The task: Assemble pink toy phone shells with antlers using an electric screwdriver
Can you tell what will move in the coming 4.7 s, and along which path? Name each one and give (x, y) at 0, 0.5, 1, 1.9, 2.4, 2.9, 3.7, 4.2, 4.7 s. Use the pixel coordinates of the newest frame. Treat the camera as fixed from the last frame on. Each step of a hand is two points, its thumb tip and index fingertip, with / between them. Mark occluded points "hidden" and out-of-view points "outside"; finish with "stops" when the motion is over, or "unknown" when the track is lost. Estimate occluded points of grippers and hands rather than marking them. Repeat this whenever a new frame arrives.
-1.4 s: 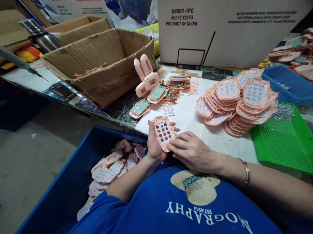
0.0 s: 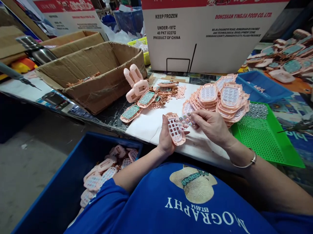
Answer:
pink toy phone front shell: (176, 129) (180, 134) (176, 133) (178, 134) (176, 133) (168, 131) (182, 131) (187, 129) (186, 127)
white keypad button sheet: (186, 120) (179, 134) (174, 132) (177, 134) (176, 133) (167, 131) (181, 131) (188, 130) (185, 127)
pink back shell with antlers and circuit board: (131, 113) (131, 113) (131, 113) (131, 113) (131, 113) (131, 113) (131, 111) (136, 126) (157, 127)
left hand: (163, 114)/(180, 117) (168, 117)/(183, 118) (165, 119)/(183, 120) (168, 118)/(184, 122) (164, 118)/(186, 122) (156, 117)/(173, 116) (138, 115)/(124, 102) (140, 132)/(131, 119) (155, 136)/(150, 121)
right hand: (190, 114)/(189, 120) (176, 118)/(171, 115) (179, 139)/(174, 134) (181, 141)/(176, 135) (180, 150)/(176, 141) (181, 129)/(174, 127) (192, 126)/(177, 124) (197, 128)/(184, 126) (193, 125)/(181, 124)

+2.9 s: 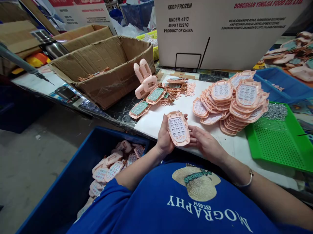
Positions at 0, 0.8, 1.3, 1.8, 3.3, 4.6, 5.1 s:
pink toy phone front shell: (178, 129) (193, 129) (199, 128) (197, 125) (149, 134) (158, 128) hidden
white keypad button sheet: (178, 129) (193, 129) (199, 128) (198, 125) (149, 134) (158, 127) hidden
pink back shell with antlers and circuit board: (139, 109) (140, 107) (144, 122) (166, 124) (172, 114) (169, 120) (164, 128)
left hand: (165, 114)/(184, 114) (146, 111)/(133, 98) (148, 128)/(139, 115) (164, 133)/(159, 118) (138, 123)/(150, 120) (136, 121)/(160, 111) (154, 132)/(174, 115)
right hand: (192, 127)/(183, 125) (204, 124)/(187, 122) (210, 127)/(195, 124) (204, 124)/(192, 122) (167, 124)/(171, 103) (167, 128)/(168, 109) (166, 143)/(163, 117)

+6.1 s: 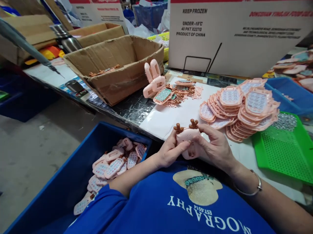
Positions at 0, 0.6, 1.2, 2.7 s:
pink back shell with antlers and circuit board: (189, 140) (197, 157) (194, 143) (210, 148)
left hand: (189, 143)/(191, 130) (197, 156)/(197, 148) (190, 141)/(189, 135) (207, 155)/(204, 147)
right hand: (194, 137)/(189, 128) (201, 154)/(201, 152) (202, 149)/(202, 142) (223, 146)/(222, 142)

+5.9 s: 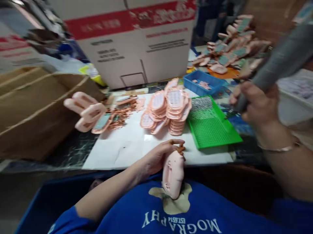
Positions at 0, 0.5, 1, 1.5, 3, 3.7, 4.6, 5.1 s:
pink back shell with antlers and circuit board: (173, 173) (181, 155) (183, 153) (182, 152) (183, 156) (185, 159) stops
gray electric screwdriver: hidden (266, 66) (262, 72) (263, 71) (237, 94) (260, 71) (207, 111) (201, 105)
left hand: (178, 150)/(185, 144) (187, 145)/(189, 143) (189, 142)/(188, 139) (187, 142)/(186, 138) (191, 144)/(186, 139) (190, 153)/(191, 147) (191, 155)/(189, 143) (191, 155)/(188, 144)

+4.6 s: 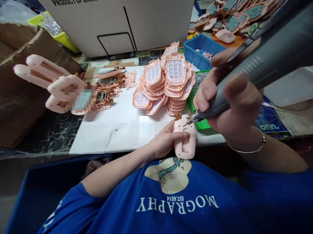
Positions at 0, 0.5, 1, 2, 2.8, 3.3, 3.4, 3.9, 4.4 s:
pink back shell with antlers and circuit board: (185, 138) (185, 139) (186, 141) (176, 134) (172, 133) (174, 132) (175, 132) (177, 137) (178, 136)
gray electric screwdriver: (259, 65) (237, 60) (262, 45) (306, 14) hidden hidden hidden outside (301, 23)
left hand: (191, 135)/(188, 122) (192, 135)/(188, 124) (194, 134)/(189, 127) (181, 132)/(183, 125) (174, 128)/(177, 121) (176, 126)/(177, 116) (178, 127)/(180, 118) (181, 132)/(184, 122) (180, 133)/(185, 122)
right hand: (224, 79)/(214, 64) (192, 88)/(191, 75) (188, 105)/(185, 101) (246, 45)/(255, 43) (223, 137)/(210, 106) (212, 157)/(215, 136) (209, 149)/(210, 133) (254, 43)/(262, 39) (247, 48)/(256, 47)

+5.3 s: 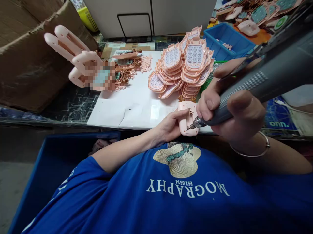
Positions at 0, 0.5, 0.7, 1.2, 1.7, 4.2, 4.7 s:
pink back shell with antlers and circuit board: (188, 118) (188, 119) (187, 119) (188, 118) (189, 119) (171, 122) (142, 119)
gray electric screwdriver: (264, 75) (257, 76) (258, 79) (259, 79) hidden (279, 56) hidden
left hand: (191, 114)/(196, 110) (191, 114)/(197, 112) (191, 111)/(197, 109) (191, 111)/(199, 109) (191, 113)/(195, 110) (173, 135)/(176, 118) (140, 125)/(144, 115)
right hand: (226, 91)/(219, 73) (211, 103)/(208, 81) (214, 112)/(210, 85) (213, 109)/(210, 83) unknown

